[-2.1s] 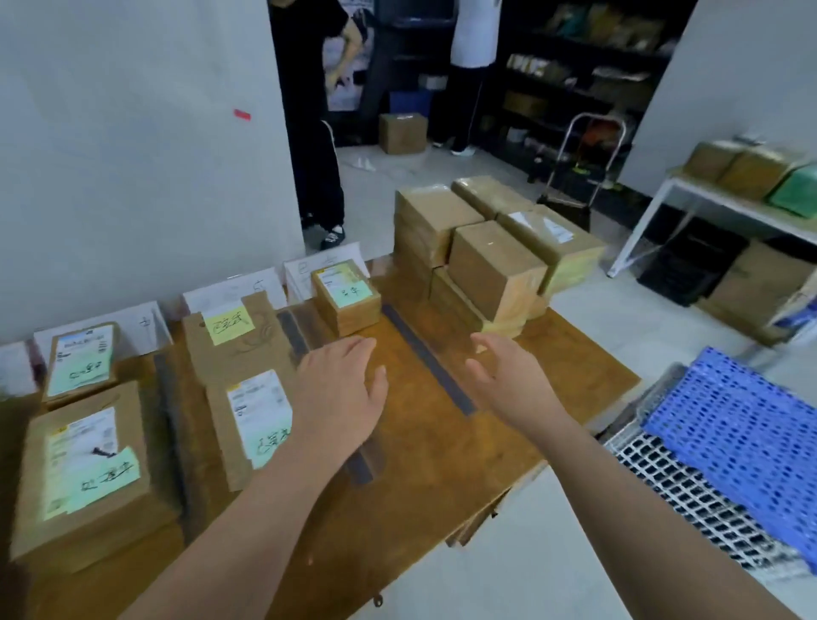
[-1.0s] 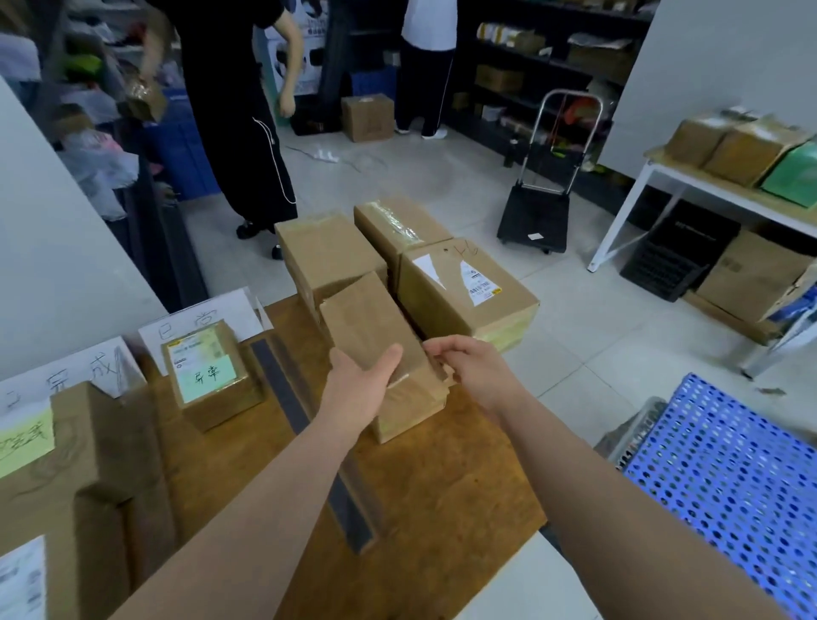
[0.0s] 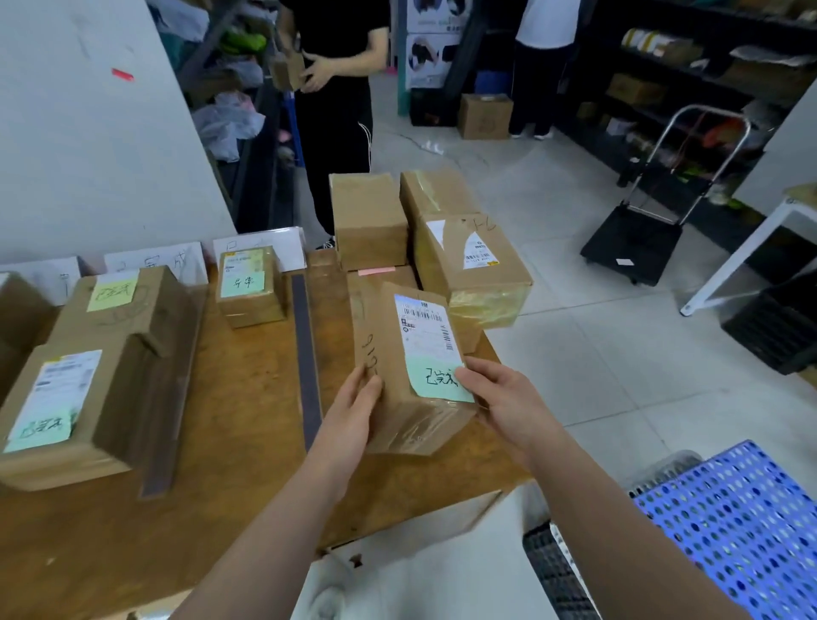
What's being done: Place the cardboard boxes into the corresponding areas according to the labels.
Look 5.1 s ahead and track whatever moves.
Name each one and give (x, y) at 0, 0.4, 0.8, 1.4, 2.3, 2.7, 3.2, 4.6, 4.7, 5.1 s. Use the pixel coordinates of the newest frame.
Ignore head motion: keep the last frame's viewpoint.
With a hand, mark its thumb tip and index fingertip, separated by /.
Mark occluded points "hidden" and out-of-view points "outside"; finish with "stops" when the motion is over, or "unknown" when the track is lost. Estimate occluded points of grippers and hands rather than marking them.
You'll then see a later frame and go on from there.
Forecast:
narrow cardboard box with green 已完成 note: (411, 368) (383, 350) (244, 347) (58, 511) (95, 520) (71, 514) stops
yellow-taped cardboard box with green 异常 note: (472, 268) (472, 268) (472, 268) (472, 268) (472, 268) (472, 268) (472, 268) (450, 285) (440, 296) (443, 296)
left hand: (381, 374)/(368, 355) (357, 364)/(340, 351) (145, 370)/(170, 362) outside outside outside (285, 348)/(282, 318) (461, 280)/(418, 283) (429, 287)/(434, 304) (395, 315)/(411, 312)
right hand: (454, 372)/(452, 362) (417, 345)/(418, 327) (228, 336)/(239, 317) outside (3, 574)/(64, 519) (83, 478)/(126, 438) (398, 353)/(413, 333) (492, 287)/(481, 279) (503, 278)/(479, 290) (497, 301)/(480, 307)

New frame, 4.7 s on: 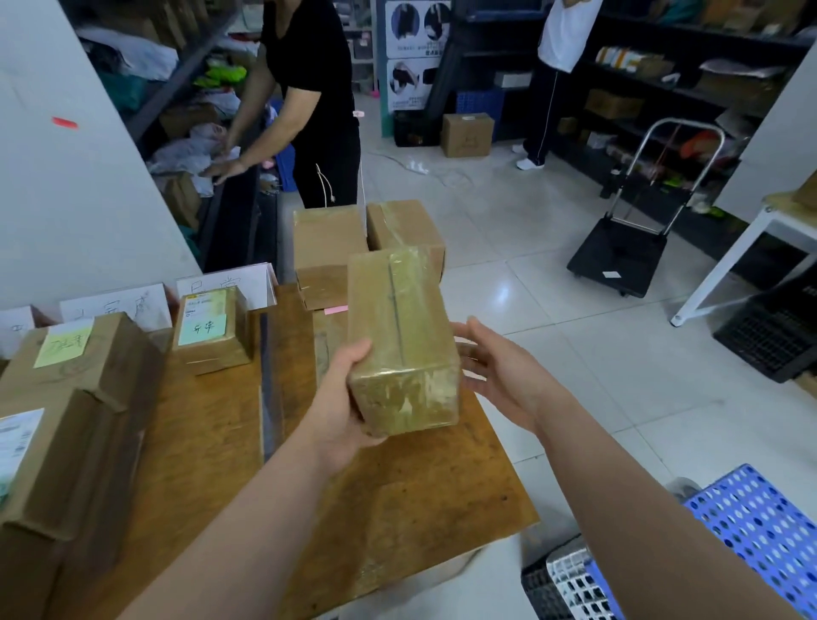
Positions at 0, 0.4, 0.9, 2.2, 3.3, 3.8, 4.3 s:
yellow-taped cardboard box with green 异常 note: (401, 340) (404, 340) (375, 345) (205, 407) (196, 396) stops
left hand: (376, 342)/(390, 353) (344, 370)/(365, 363) (296, 354)/(296, 336) (145, 421)/(157, 422) (192, 325)/(186, 304) (356, 237)/(347, 242) (399, 224)/(387, 222)
right hand: (459, 325)/(437, 336) (453, 350)/(439, 355) (411, 341)/(411, 344) (203, 404)/(226, 396) (261, 320)/(287, 295) (423, 239)/(438, 239) (448, 222)/(428, 233)

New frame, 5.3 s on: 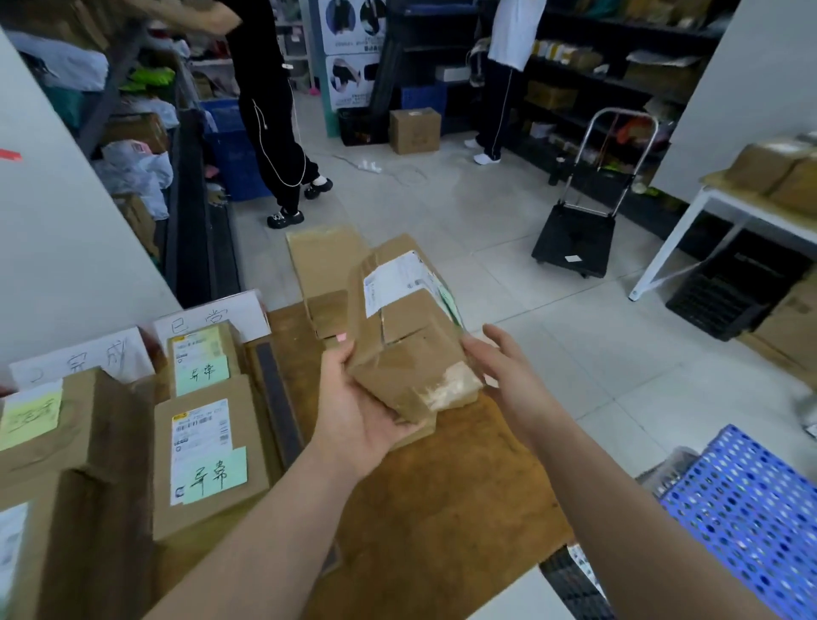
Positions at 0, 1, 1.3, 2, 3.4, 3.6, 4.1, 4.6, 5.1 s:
cardboard box with green 处理中 note: (408, 330) (329, 480) (194, 588) outside outside outside outside outside outside
left hand: (357, 342)/(397, 336) (285, 516)/(280, 501) outside unknown
right hand: (459, 336)/(473, 325) (378, 488)/(385, 429) (243, 596)/(255, 536) outside outside outside outside outside outside

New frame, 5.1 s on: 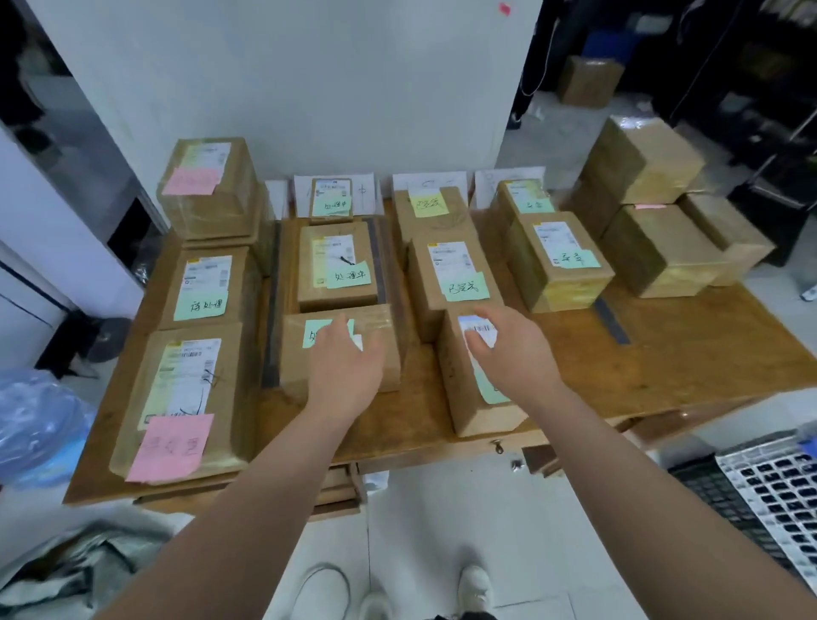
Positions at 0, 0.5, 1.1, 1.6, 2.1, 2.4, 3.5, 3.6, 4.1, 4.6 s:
wide cardboard box with green 已完成 note: (664, 251) (664, 251) (664, 251) (658, 251) (661, 277) (679, 299) (706, 310) (715, 308) (764, 246) (688, 247)
left hand: (374, 330)/(346, 307) (635, 293)/(605, 268) (751, 259)/(724, 232) (701, 252)/(679, 243) (711, 269)/(678, 264) (743, 292)/(683, 289) (750, 297)/(719, 283) (807, 279)/(718, 285) outside/(751, 248) (731, 248)/(661, 255)
right hand: (470, 325)/(468, 309) (734, 318)/(737, 293) (814, 288)/(811, 274) (751, 264)/(748, 258) (754, 267)/(733, 276) (784, 286)/(768, 281) (785, 313)/(764, 324) (786, 314)/(770, 322) outside (778, 242)/(761, 236)

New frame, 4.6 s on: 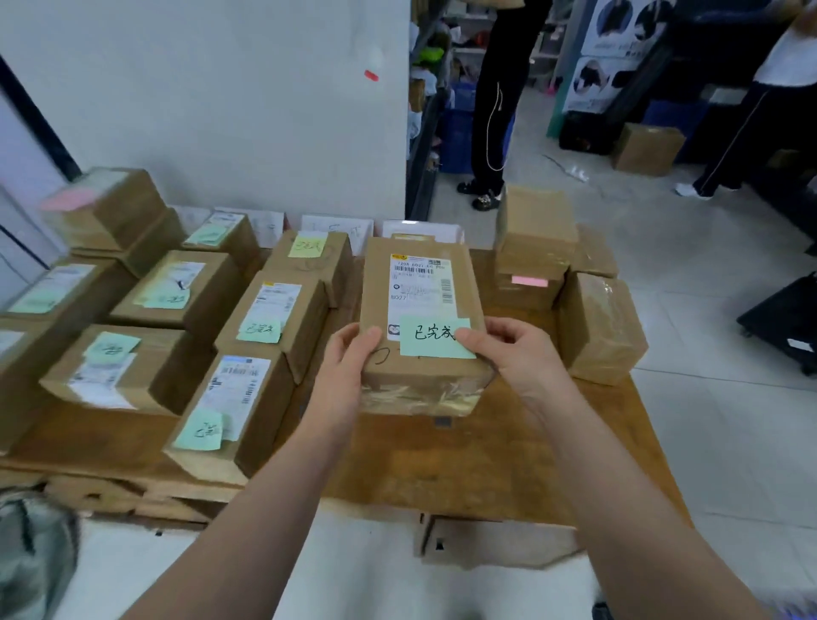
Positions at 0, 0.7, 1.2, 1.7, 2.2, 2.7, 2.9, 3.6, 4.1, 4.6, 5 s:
wide cardboard box with green 已完成 note: (423, 325) (285, 276) (302, 209) (309, 235) stops
left hand: (383, 329)/(369, 327) (225, 262)/(249, 263) (257, 202)/(268, 200) (267, 218)/(273, 216) (268, 217)/(265, 209) (286, 229)/(282, 215) (286, 233)/(281, 220) (282, 241)/(278, 226) (285, 239)/(283, 221) (392, 249)/(395, 228) (550, 305)/(538, 285)
right hand: (457, 333)/(468, 324) (290, 263)/(308, 264) (306, 208)/(313, 202) (307, 225)/(317, 222) (312, 215)/(333, 210) (351, 268)/(361, 270) (352, 282)/(359, 285) (341, 284)/(345, 283) (351, 267)/(359, 264) (465, 272)/(477, 263) (619, 322)/(625, 326)

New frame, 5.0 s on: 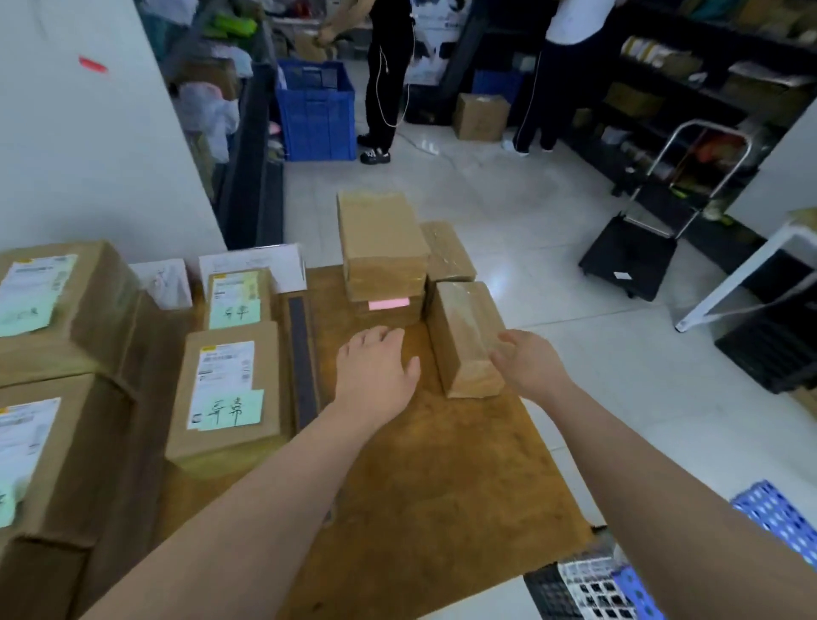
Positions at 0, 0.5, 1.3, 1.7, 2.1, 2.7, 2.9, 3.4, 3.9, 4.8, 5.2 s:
small cardboard box marked 2613 with green 异常 note: (467, 336) (468, 344) (457, 413) (456, 404) (469, 396) (431, 364) (387, 350) (259, 493) (267, 516) (261, 540) (261, 540)
left hand: (415, 353)/(399, 325) (476, 348)/(444, 339) (440, 418)/(422, 418) (440, 432)/(429, 408) (471, 407)/(435, 405) (424, 391)/(416, 373) (360, 382)/(364, 364) (163, 552)/(190, 546) (197, 579)/(208, 559) (306, 377)/(288, 338) (376, 259)/(360, 261)
right hand: (492, 348)/(499, 345) (521, 347)/(503, 355) (503, 412)/(500, 400) (516, 407)/(503, 385) (508, 414)/(509, 400) (480, 376)/(483, 360) (428, 370)/(437, 349) (234, 543)/(267, 516) (256, 570)/(279, 533) (405, 375)/(422, 349) (446, 266)/(452, 270)

